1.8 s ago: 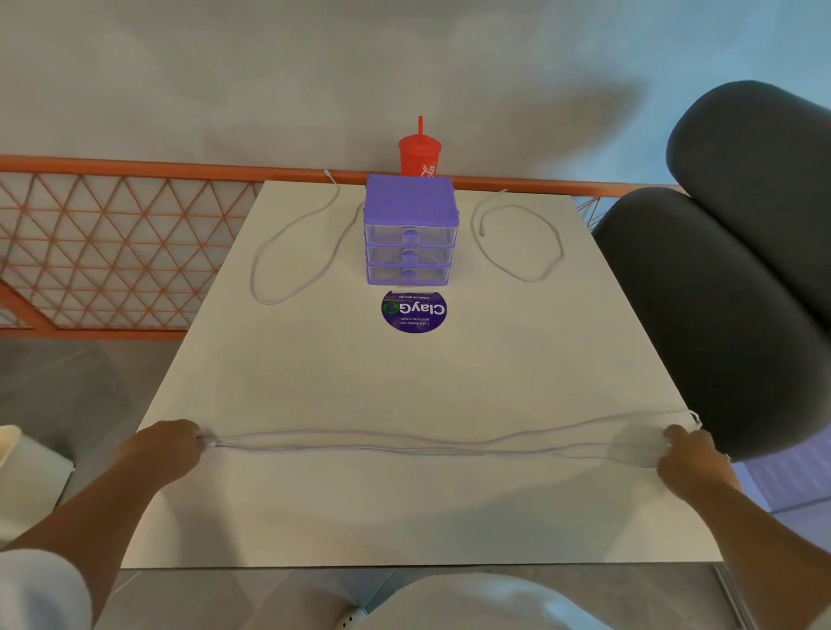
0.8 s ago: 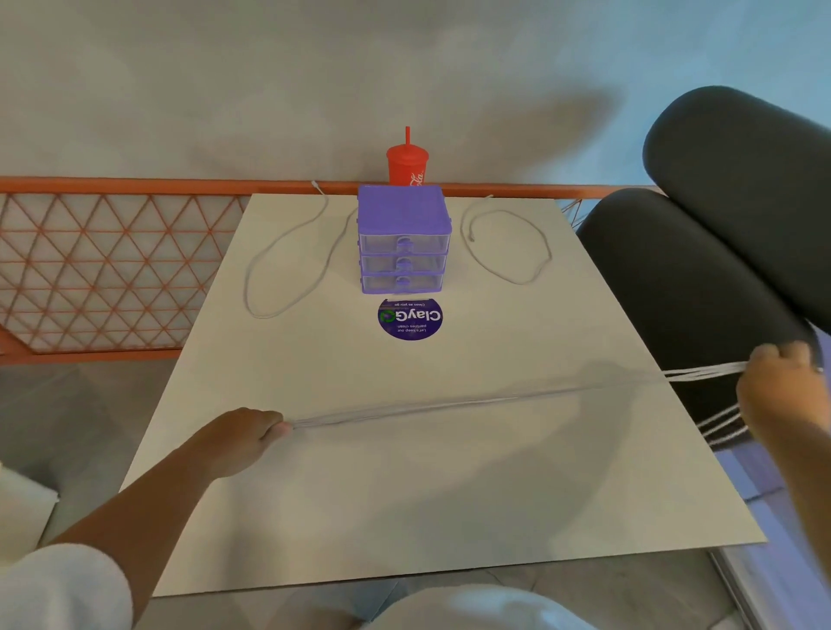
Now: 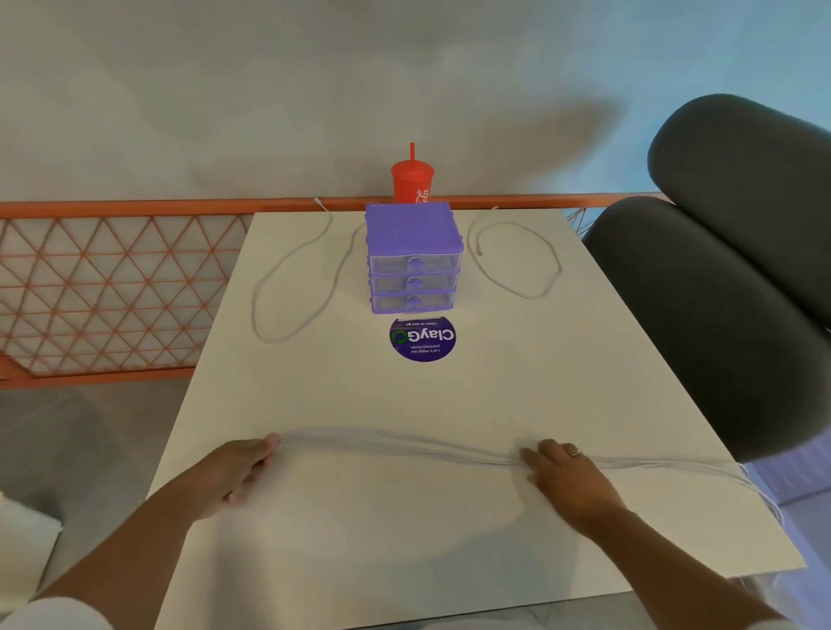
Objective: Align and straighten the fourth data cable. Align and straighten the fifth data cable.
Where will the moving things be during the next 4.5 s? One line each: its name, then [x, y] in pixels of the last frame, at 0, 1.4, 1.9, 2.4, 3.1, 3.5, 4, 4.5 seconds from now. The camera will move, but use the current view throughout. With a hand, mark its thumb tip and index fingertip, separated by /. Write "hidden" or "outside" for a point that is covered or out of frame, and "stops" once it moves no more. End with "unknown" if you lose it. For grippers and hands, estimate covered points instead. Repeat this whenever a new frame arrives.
bundle of white data cables: [506, 459] [509, 437] [460, 421] [461, 423] [484, 396] [460, 417] [493, 438] [506, 446]
white data cable: [543, 295] [543, 295] [543, 295] [556, 284] [530, 291] [499, 288] [480, 304] [466, 310]
left hand: [277, 434]/[267, 462] [306, 373]/[306, 376] [322, 353]/[328, 353] [321, 354]/[328, 354] [313, 356]/[309, 368] [304, 385]/[299, 382] [321, 390]/[324, 393] [330, 394]/[347, 396]
right hand: [543, 503]/[537, 484] [534, 355]/[535, 359] [481, 264]/[483, 252] [499, 259]/[493, 258] [503, 333]/[494, 324] [436, 323]/[419, 309] [360, 389]/[363, 361] [316, 436]/[299, 439]

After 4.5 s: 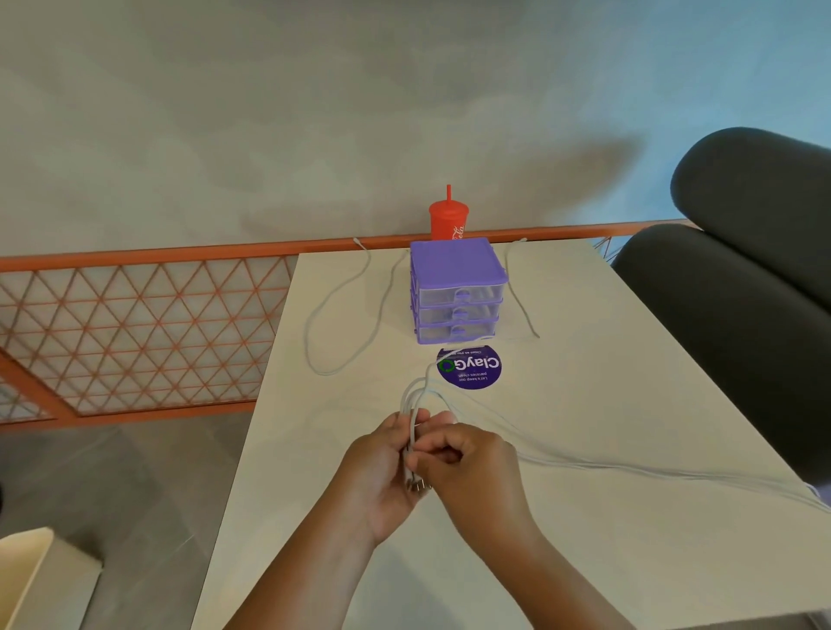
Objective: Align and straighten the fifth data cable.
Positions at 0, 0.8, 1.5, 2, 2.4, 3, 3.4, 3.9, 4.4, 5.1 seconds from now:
bundle of white data cables: [591, 464] [614, 465] [564, 487] [551, 507] [547, 514] [550, 512] [550, 506] [550, 509] [552, 517] [548, 510]
white data cable: [532, 335] [539, 339] [499, 387] [503, 392] [504, 395] [504, 394] [515, 398] [510, 399] [508, 401] [516, 403]
left hand: [411, 418]/[430, 419] [433, 412]/[452, 416] [339, 444]/[306, 472] [301, 557]/[314, 537] [343, 494]/[334, 474] [350, 506]/[350, 511] [355, 486]/[355, 478] [348, 495]/[356, 483] [323, 476]/[333, 483] [262, 539]/[295, 517]
right hand: [406, 457]/[401, 458] [434, 452]/[472, 440] [357, 455]/[369, 451] [368, 498]/[381, 493] [378, 498]/[383, 500] [361, 492]/[381, 495] [363, 482]/[380, 473] [386, 515]/[401, 497] [390, 490]/[401, 483] [412, 498]/[431, 486]

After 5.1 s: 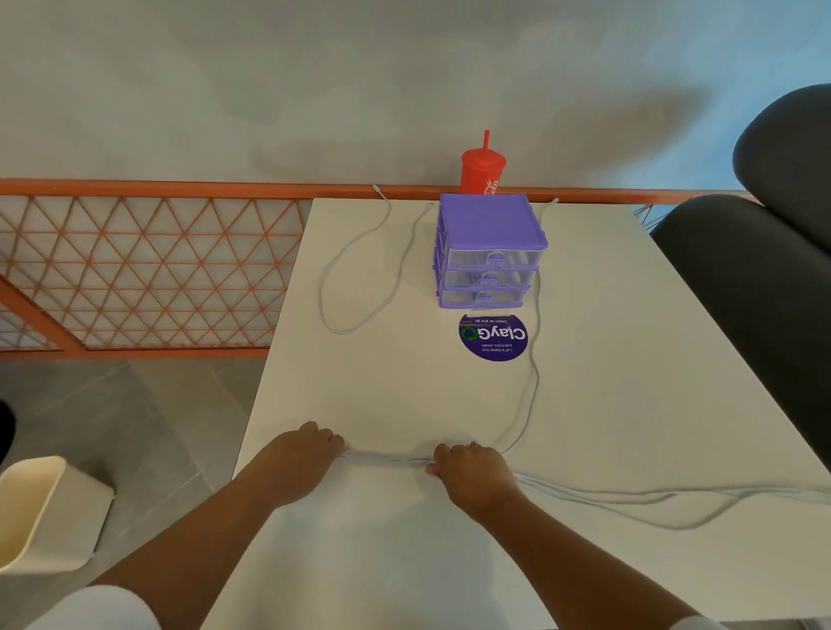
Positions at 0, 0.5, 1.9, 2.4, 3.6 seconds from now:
bundle of white data cables: [571, 495] [590, 485] [559, 465] [562, 471] [553, 471]
white data cable: [536, 377] [555, 403] [691, 429] [742, 452] [692, 454]
left hand: [273, 498]/[306, 479] [350, 465]/[339, 479] [334, 445]/[315, 460] [329, 467]/[302, 480] [329, 459]/[300, 474]
right hand: [429, 470]/[449, 459] [476, 444]/[484, 436] [614, 453]/[641, 465] [654, 437]/[673, 441] [697, 446]/[734, 456]

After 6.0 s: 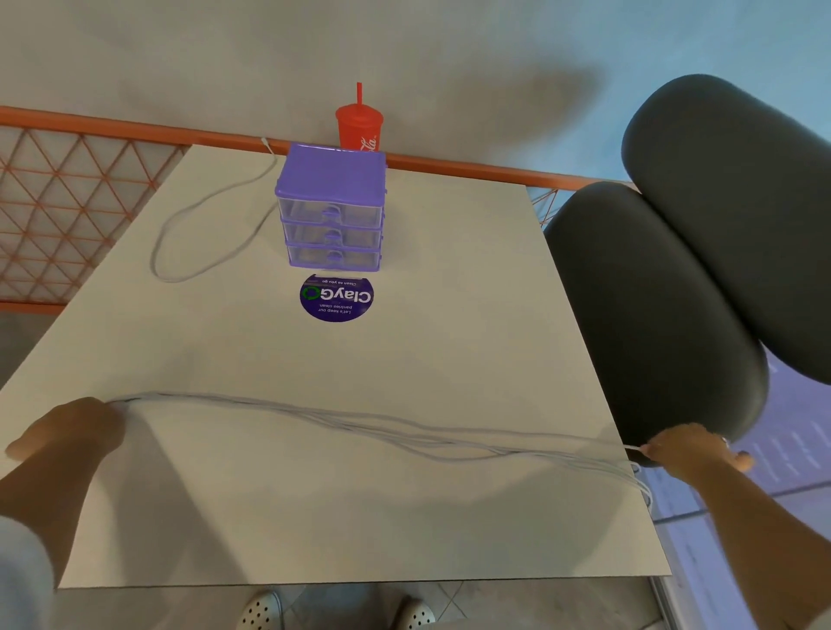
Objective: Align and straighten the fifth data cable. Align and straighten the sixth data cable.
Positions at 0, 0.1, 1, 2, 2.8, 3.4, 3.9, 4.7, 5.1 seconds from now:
bundle of white data cables: hidden [377, 430] [373, 432] [371, 404] [263, 288] [238, 233] [250, 243] [238, 246] [325, 307]
white data cable: [165, 279] [165, 279] [165, 279] [165, 279] [165, 279] [165, 279] [165, 279] [124, 262] [95, 263]
right hand: [642, 442]/[671, 450] [611, 447]/[614, 417] [586, 445]/[580, 423] [446, 413]/[442, 428] [208, 214]/[215, 212] [237, 160]/[248, 160] [246, 163]/[265, 159] [253, 182]/[244, 182] [163, 250]/[161, 253]

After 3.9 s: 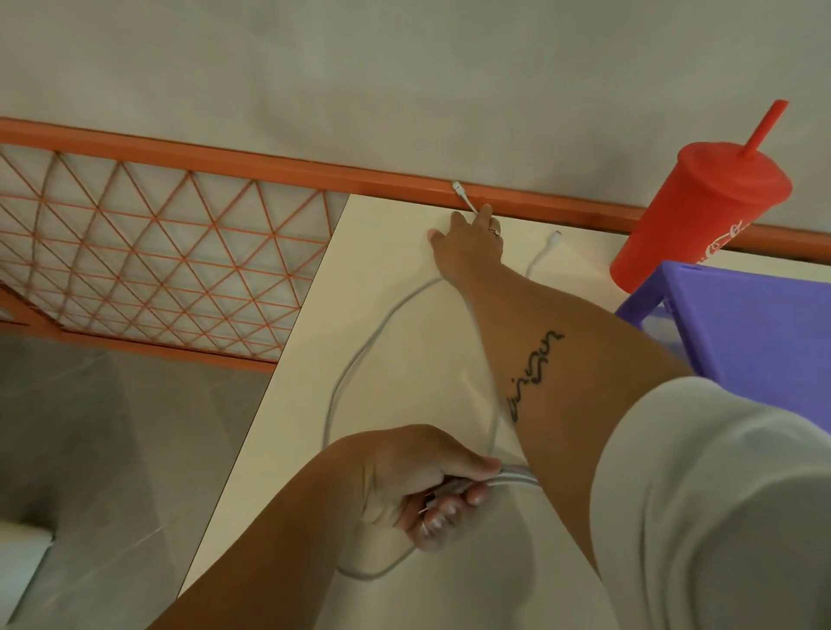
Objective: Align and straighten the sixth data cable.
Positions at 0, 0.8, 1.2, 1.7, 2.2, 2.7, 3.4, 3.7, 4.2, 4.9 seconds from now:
bundle of white data cables: [517, 475] [494, 486] outside hidden hidden hidden hidden hidden hidden hidden
white data cable: [357, 575] [262, 525] outside outside outside hidden outside outside outside outside
left hand: [500, 477]/[466, 494] [492, 478]/[466, 513] outside unknown
right hand: [436, 229]/[457, 218] [465, 280]/[444, 276] outside unknown

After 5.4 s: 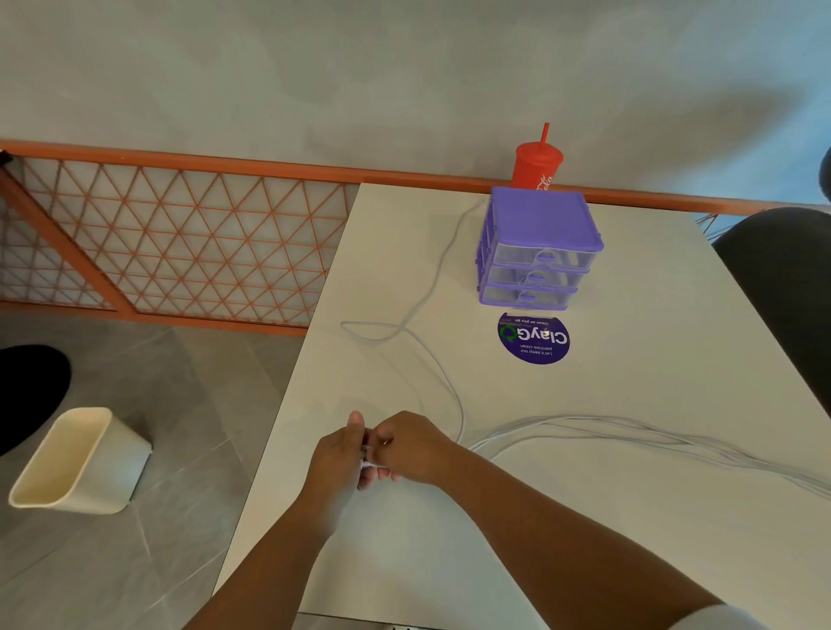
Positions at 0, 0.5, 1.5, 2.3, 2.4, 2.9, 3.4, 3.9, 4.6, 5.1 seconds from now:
bundle of white data cables: [610, 429] [613, 429] [613, 437] [602, 497] [605, 497] [643, 502] [617, 497] [621, 497] [580, 486] [576, 483]
white data cable: [352, 334] [346, 336] [350, 337] [425, 352] [437, 357] [492, 406] [498, 448] [601, 434] [716, 477] [732, 509]
left hand: [354, 406]/[385, 455] [364, 410]/[371, 455] [323, 496]/[351, 479] [337, 451]/[336, 460] [339, 449]/[339, 455] [337, 454]/[340, 453] [325, 458]/[327, 458] [318, 463]/[310, 464] [326, 479]/[307, 479] [327, 481]/[306, 479]
right hand: [372, 450]/[376, 470] [384, 456]/[390, 465] [376, 456]/[390, 461] [449, 443]/[452, 438] [466, 467]/[476, 461] [448, 452]/[433, 464] [508, 470]/[535, 489] [583, 503]/[603, 526] [717, 488]/[762, 529] [664, 507]/[716, 525]

